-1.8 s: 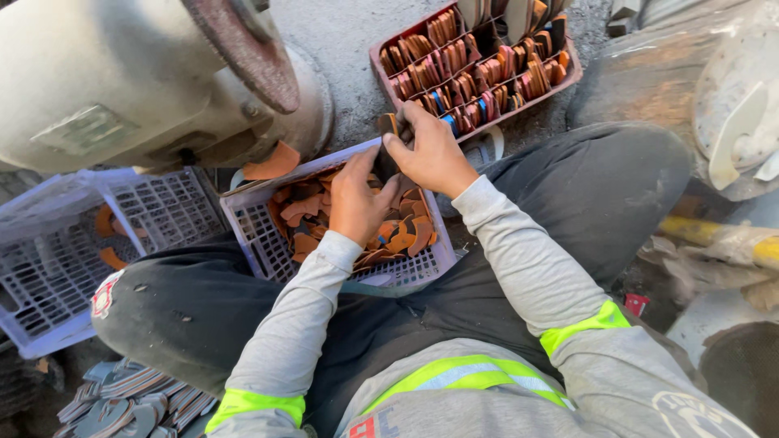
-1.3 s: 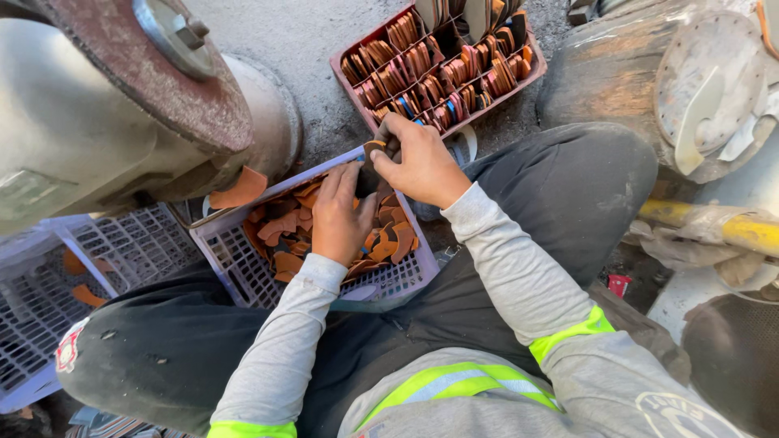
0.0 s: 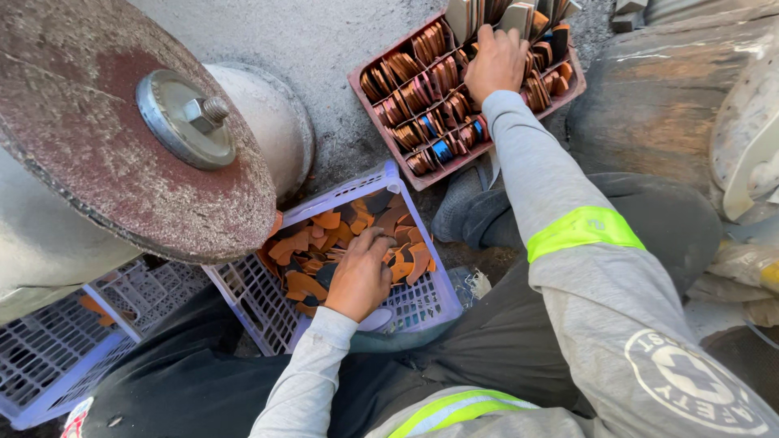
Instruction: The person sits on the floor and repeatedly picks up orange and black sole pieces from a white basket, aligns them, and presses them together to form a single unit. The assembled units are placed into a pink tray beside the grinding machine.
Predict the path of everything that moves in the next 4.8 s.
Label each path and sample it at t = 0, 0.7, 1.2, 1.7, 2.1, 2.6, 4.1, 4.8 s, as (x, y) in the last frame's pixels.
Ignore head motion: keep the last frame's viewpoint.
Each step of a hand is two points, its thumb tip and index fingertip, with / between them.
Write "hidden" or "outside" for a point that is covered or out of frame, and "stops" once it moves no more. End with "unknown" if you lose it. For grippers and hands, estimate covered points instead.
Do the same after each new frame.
orange curved sole piece pair: hidden hidden hidden (370, 244) (372, 242) (330, 239) (297, 297) (303, 269)
left hand: (381, 268)/(391, 244) (365, 270)/(366, 250) (321, 255)/(318, 247) (316, 208)/(309, 197) (318, 208)/(313, 209) (333, 265)/(337, 250) (270, 303)/(272, 266) (273, 275)/(273, 250)
right hand: (474, 55)/(482, 35) (475, 46)/(470, 39) (375, 200)/(372, 179) (377, 250)/(380, 230) (377, 247)/(382, 226) (347, 255)/(347, 237) (324, 333)/(312, 298) (325, 275)/(320, 270)

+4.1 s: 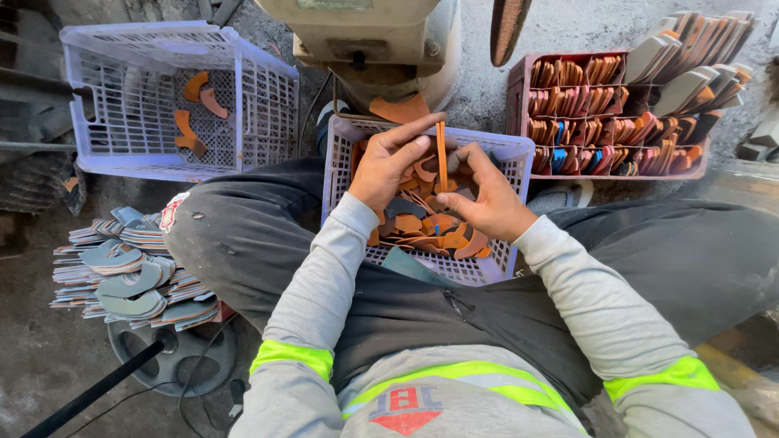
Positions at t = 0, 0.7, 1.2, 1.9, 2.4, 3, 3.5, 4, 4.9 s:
left hand: (426, 142)/(442, 118) (422, 135)/(426, 122) (423, 135)/(435, 127) (413, 133)/(424, 121) (418, 131)/(425, 113) (440, 151)/(439, 107) (421, 135)/(436, 102) (421, 133)/(430, 109) (424, 134)/(431, 128)
right hand: (438, 200)/(446, 168) (459, 161)/(452, 160) (464, 154)/(466, 135) (443, 176)/(442, 155) (439, 186)/(437, 151) (446, 180)/(446, 151) (456, 173)/(450, 144) (467, 163)/(449, 145) (458, 157)/(447, 149)

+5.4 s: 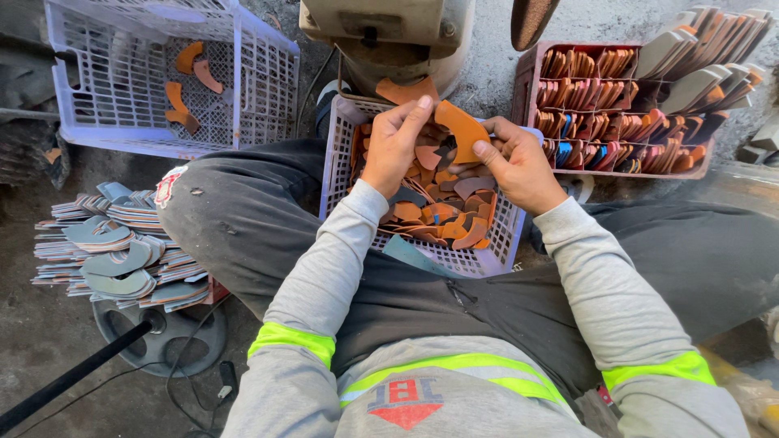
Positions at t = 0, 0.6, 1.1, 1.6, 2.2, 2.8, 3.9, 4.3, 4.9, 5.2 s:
orange curved sole piece pair: (464, 130) (463, 131) (468, 124) (466, 123) (460, 135) (472, 157) (664, 81) hidden hidden hidden
left hand: (423, 101)/(446, 111) (422, 102)/(445, 110) (438, 118)/(442, 100) (433, 117)/(440, 99) (447, 121)/(445, 113) (472, 154)/(468, 143) (478, 170)/(475, 158) (459, 148)/(455, 137) (403, 148)/(405, 143) (411, 153)/(405, 143)
right hand: (476, 142)/(464, 131) (476, 145)/(464, 134) (478, 140)/(479, 134) (478, 139)/(478, 130) (471, 149)/(466, 142) (484, 162)/(483, 148) (664, 79)/(673, 83) (638, 95)/(652, 94) (638, 95)/(646, 95) (520, 178)/(518, 178)

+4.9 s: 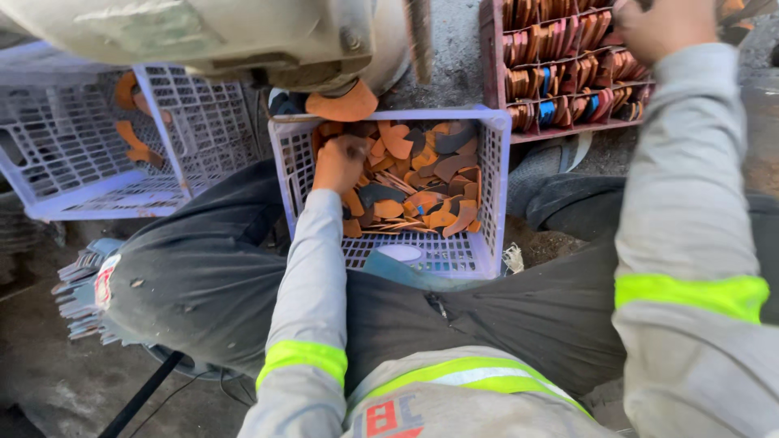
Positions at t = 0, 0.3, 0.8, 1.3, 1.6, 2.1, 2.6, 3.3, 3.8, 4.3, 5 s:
brown curved sole piece: hidden hidden hidden hidden hidden hidden hidden (432, 168) (403, 156) (414, 143) (424, 130)
left hand: (362, 148)/(364, 141) (376, 145)/(368, 134) (453, 186)/(450, 159) (365, 168)/(345, 135) (394, 179)/(398, 158) (392, 192)/(410, 160) (393, 192)/(398, 189) (402, 156)/(410, 155) (325, 98)/(319, 113) (332, 90)/(325, 97) (338, 98)/(338, 103)
right hand: (629, 26)/(642, 22) (482, 185)/(483, 179) (456, 182)/(473, 178) (464, 174)/(480, 159) (468, 165)/(482, 159) (462, 169)/(475, 160) (460, 169)/(473, 158) (437, 180)/(438, 148) (421, 168)/(404, 141) (428, 167)/(425, 132) (431, 155)/(443, 125)

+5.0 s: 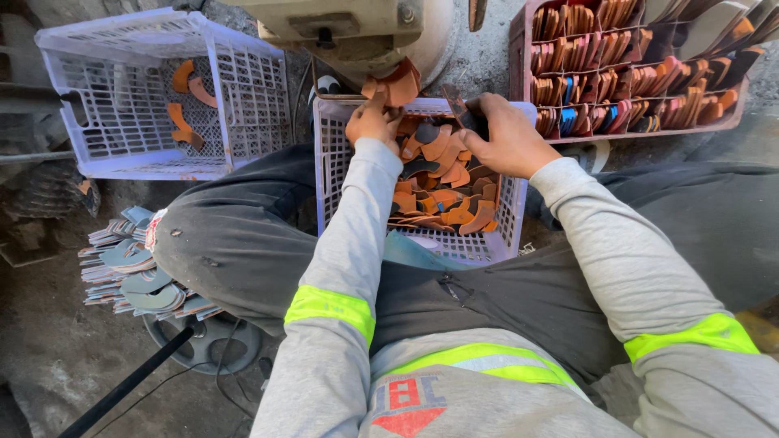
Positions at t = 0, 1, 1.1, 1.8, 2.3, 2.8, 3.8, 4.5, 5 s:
brown curved sole piece: (458, 112) (448, 122) (455, 120) (483, 116) (448, 114) (434, 120) (430, 126) (426, 109) (441, 87)
salmon and black curved sole piece: (398, 86) (412, 143) (416, 135) (452, 117) (442, 113) (430, 120) (424, 124) (420, 108) (435, 85)
red curved sole piece: hidden (413, 143) (427, 144) (423, 148) (417, 144) (411, 139) (395, 140) (361, 128) (368, 124)
left hand: (380, 86)/(378, 92) (406, 129)/(409, 132) (411, 139)/(407, 117) (428, 110)/(426, 126) (438, 115)/(439, 112) (419, 107)/(425, 101) (396, 111)/(392, 109) (363, 94)/(362, 87) (381, 86)/(378, 90)
right hand: (462, 134)/(474, 110) (457, 144)/(446, 127) (464, 137)/(446, 124) (458, 126)/(459, 113) (453, 139)/(444, 99) (442, 147)/(443, 93) (432, 130)/(425, 113) (439, 119)/(443, 116) (455, 101)/(460, 89)

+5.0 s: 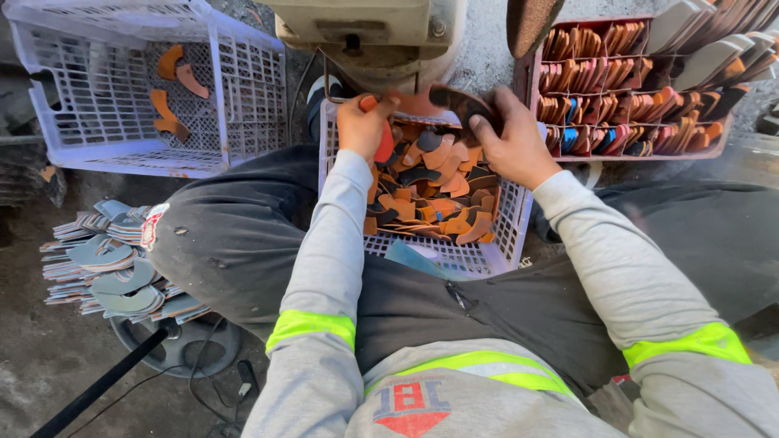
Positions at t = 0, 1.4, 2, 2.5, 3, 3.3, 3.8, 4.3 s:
brown curved sole piece: (463, 105) (450, 134) (453, 132) (461, 127) (472, 133) (464, 125) (481, 133) hidden
salmon and black curved sole piece: (463, 105) (448, 137) (450, 133) (459, 134) (468, 135) (451, 139) (458, 143) (497, 165)
red curved sole piece: (381, 134) (407, 160) (403, 160) (416, 165) (428, 174) (410, 173) (421, 177) (462, 187)
reddish-brown curved sole piece: (416, 103) (458, 124) (460, 120) (461, 126) (476, 130) (468, 122) (481, 131) hidden
left hand: (398, 97)/(393, 100) (426, 113)/(424, 110) (421, 111)/(421, 108) (428, 110)/(426, 117) (446, 121)/(444, 104) (428, 119)/(431, 97) (443, 119)/(445, 104) (498, 141)/(501, 125)
right hand: (476, 120)/(482, 109) (474, 147)/(466, 128) (471, 141)/(474, 126) (481, 126)/(491, 119) (465, 147)/(483, 138) (475, 130)/(484, 134) (469, 170)/(475, 142) (492, 192)/(502, 168)

